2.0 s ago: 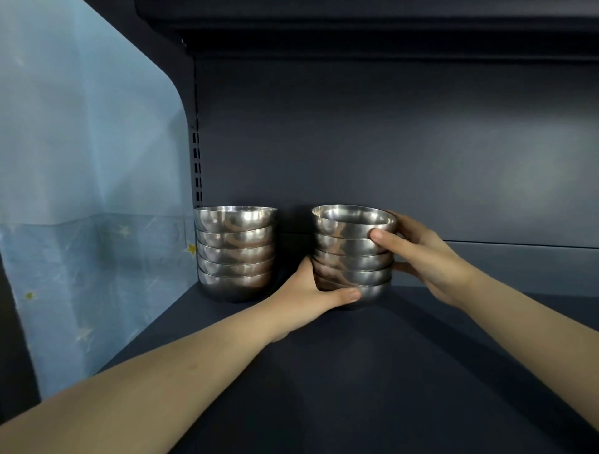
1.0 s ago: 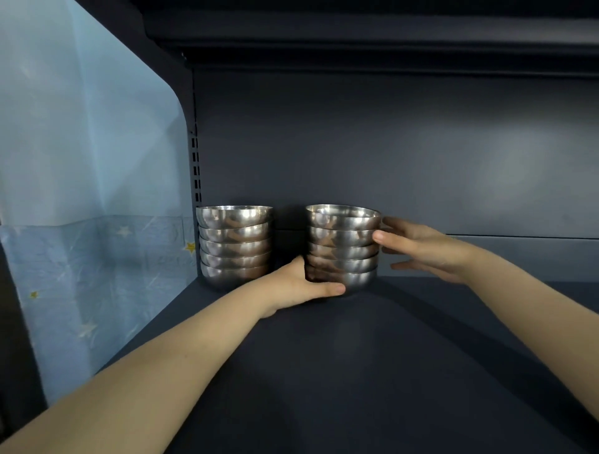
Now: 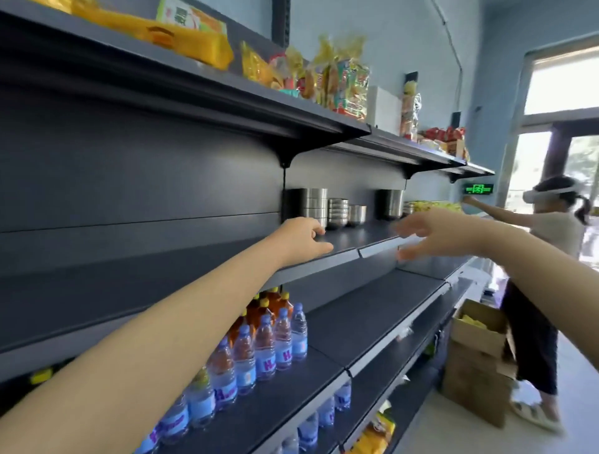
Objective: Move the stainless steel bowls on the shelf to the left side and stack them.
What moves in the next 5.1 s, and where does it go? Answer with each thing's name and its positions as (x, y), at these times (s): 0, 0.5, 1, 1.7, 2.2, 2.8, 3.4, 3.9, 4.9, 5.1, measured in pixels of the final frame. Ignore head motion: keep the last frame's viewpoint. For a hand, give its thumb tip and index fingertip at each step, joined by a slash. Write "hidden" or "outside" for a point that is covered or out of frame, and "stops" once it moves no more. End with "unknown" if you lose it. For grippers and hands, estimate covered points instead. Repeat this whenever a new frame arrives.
stack of five small steel bowls: (338, 213) (338, 213) (338, 213) (338, 213) (339, 211) (348, 211) (352, 211) (351, 212) (369, 209) (373, 207)
left hand: (334, 245)/(324, 232) (375, 239)/(366, 230) (372, 225)/(362, 224) (360, 225)/(340, 222) (347, 221)/(325, 219) (352, 223)/(338, 219) (353, 225)/(343, 214) (354, 225)/(341, 215) (368, 224)/(356, 220) (378, 223)/(356, 218)
right hand: (392, 257)/(390, 230) (412, 248)/(411, 233) (407, 222)/(407, 212) (389, 218)/(383, 210) (360, 207)/(355, 197) (357, 201)/(345, 192) (358, 202)/(347, 198) (359, 201)/(344, 198) (377, 198)/(364, 197) (380, 196)/(367, 195)

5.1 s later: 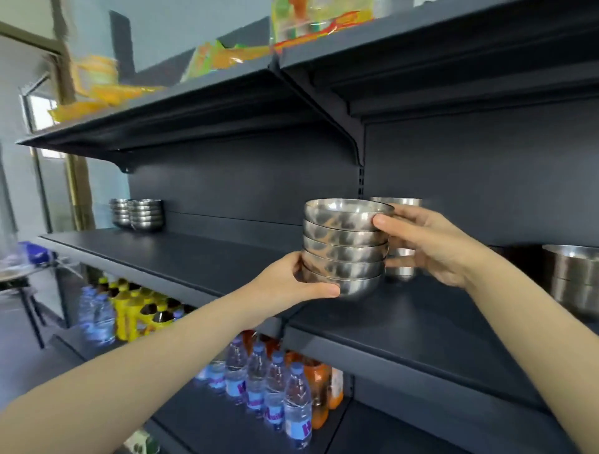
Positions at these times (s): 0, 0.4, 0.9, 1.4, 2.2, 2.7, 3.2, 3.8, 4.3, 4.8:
stack of five small steel bowls: (344, 247) (93, 255) (68, 234) (110, 224) (146, 217) (154, 216) (157, 216) stops
left hand: (341, 291)/(328, 264) (87, 299)/(105, 272) (72, 260)/(82, 251) (112, 242)/(118, 234) (138, 231)/(161, 228) (150, 230)/(166, 226) (157, 231)/(163, 226) (157, 230)/(160, 209) (157, 230)/(160, 211) (157, 231)/(164, 212)
right hand: (377, 222)/(366, 215) (119, 224)/(129, 220) (83, 211)/(92, 211) (118, 209)/(124, 209) (147, 205)/(160, 205) (151, 206)/(177, 201) (162, 208)/(175, 202) (162, 208)/(169, 200) (161, 211)/(177, 204) (164, 218)/(176, 211)

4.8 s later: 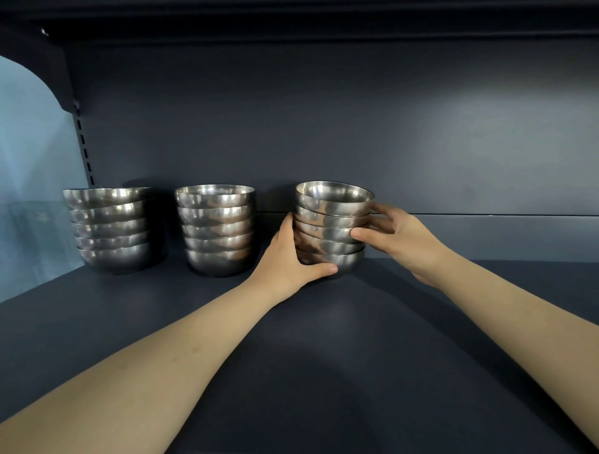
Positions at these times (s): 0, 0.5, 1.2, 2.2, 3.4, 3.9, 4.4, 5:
left hand: (337, 270)/(307, 216) (336, 266)/(301, 223) (337, 267)/(297, 221) (335, 266)/(290, 203) (337, 268)/(287, 205) (343, 283)/(313, 256) outside unknown
right hand: (351, 233)/(354, 210) (353, 230)/(348, 213) (353, 232)/(347, 216) (352, 200)/(360, 181) (357, 202)/(368, 186) (444, 266)/(427, 223) unknown

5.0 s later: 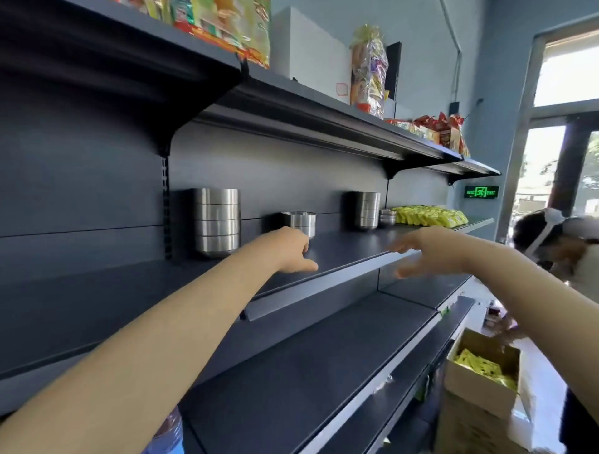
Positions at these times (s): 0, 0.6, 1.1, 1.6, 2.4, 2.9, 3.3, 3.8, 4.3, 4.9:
stack of three small steel bowls: (387, 217) (387, 217) (387, 217) (387, 217) (387, 214) (389, 215) (390, 215) (390, 216) (400, 217) (418, 224)
left hand: (317, 265)/(304, 251) (386, 235)/(373, 232) (410, 232)/(397, 230) (403, 227)/(389, 226) (393, 222)/(374, 219) (393, 222)/(379, 219) (393, 223)/(381, 219) (393, 224)/(384, 219) (401, 225)/(394, 221) (434, 234)/(411, 229)
right hand: (393, 274)/(387, 250) (426, 236)/(427, 221) (442, 229)/(440, 219) (422, 220)/(419, 212) (393, 213)/(389, 210) (397, 218)/(389, 211) (397, 217)/(393, 210) (401, 211)/(387, 206) (409, 212)/(398, 211) (426, 218)/(415, 214)

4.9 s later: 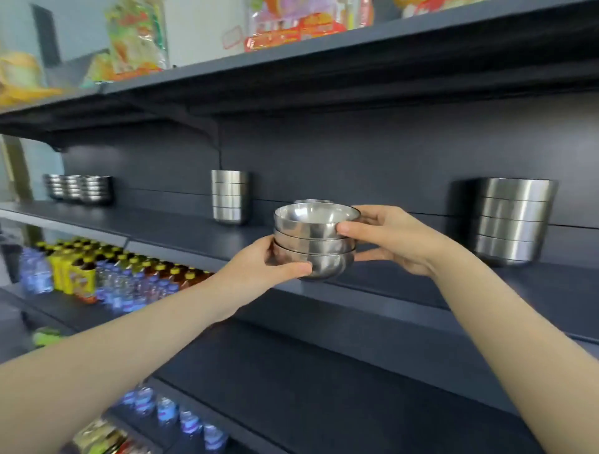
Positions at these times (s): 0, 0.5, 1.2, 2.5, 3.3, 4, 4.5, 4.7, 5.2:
stack of three small steel bowls: (315, 239) (35, 241) (9, 211) (84, 201) (116, 197) stops
left hand: (315, 269)/(305, 246) (11, 273)/(9, 256) outside (62, 205)/(75, 203) (94, 202)/(114, 201) (90, 200)/(115, 201) (77, 189)/(88, 185) (74, 196)/(89, 189) (79, 219)/(103, 210)
right hand: (337, 231)/(330, 219) (45, 230)/(44, 222) (10, 198)/(13, 196) (65, 193)/(78, 192) (99, 189)/(107, 187) (105, 190)/(122, 187) (80, 196)/(102, 187) (55, 201)/(82, 189) (16, 228)/(49, 209)

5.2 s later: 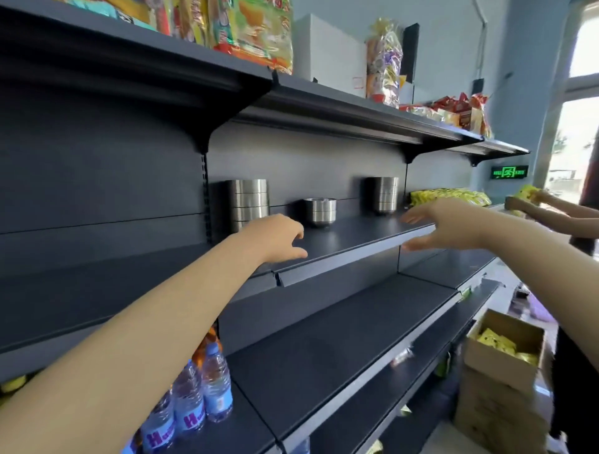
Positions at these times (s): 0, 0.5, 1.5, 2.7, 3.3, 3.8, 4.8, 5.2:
tall stack of four large steel bowls: (384, 195) (384, 195) (384, 195) (396, 196) (404, 196) (416, 193) (435, 243) (330, 246)
left hand: (307, 249)/(302, 234) (368, 219)/(361, 211) (395, 211)/(383, 207) (405, 209)/(387, 203) (415, 208)/(397, 205) (430, 209)/(411, 203) (475, 274)/(428, 266) (372, 281)/(320, 270)
right hand: (400, 248)/(399, 220) (416, 220)/(415, 204) (419, 193)/(417, 185) (408, 183)/(391, 181) (413, 183)/(400, 183) (425, 179)/(413, 179) (476, 205)/(411, 211) (379, 206)/(297, 208)

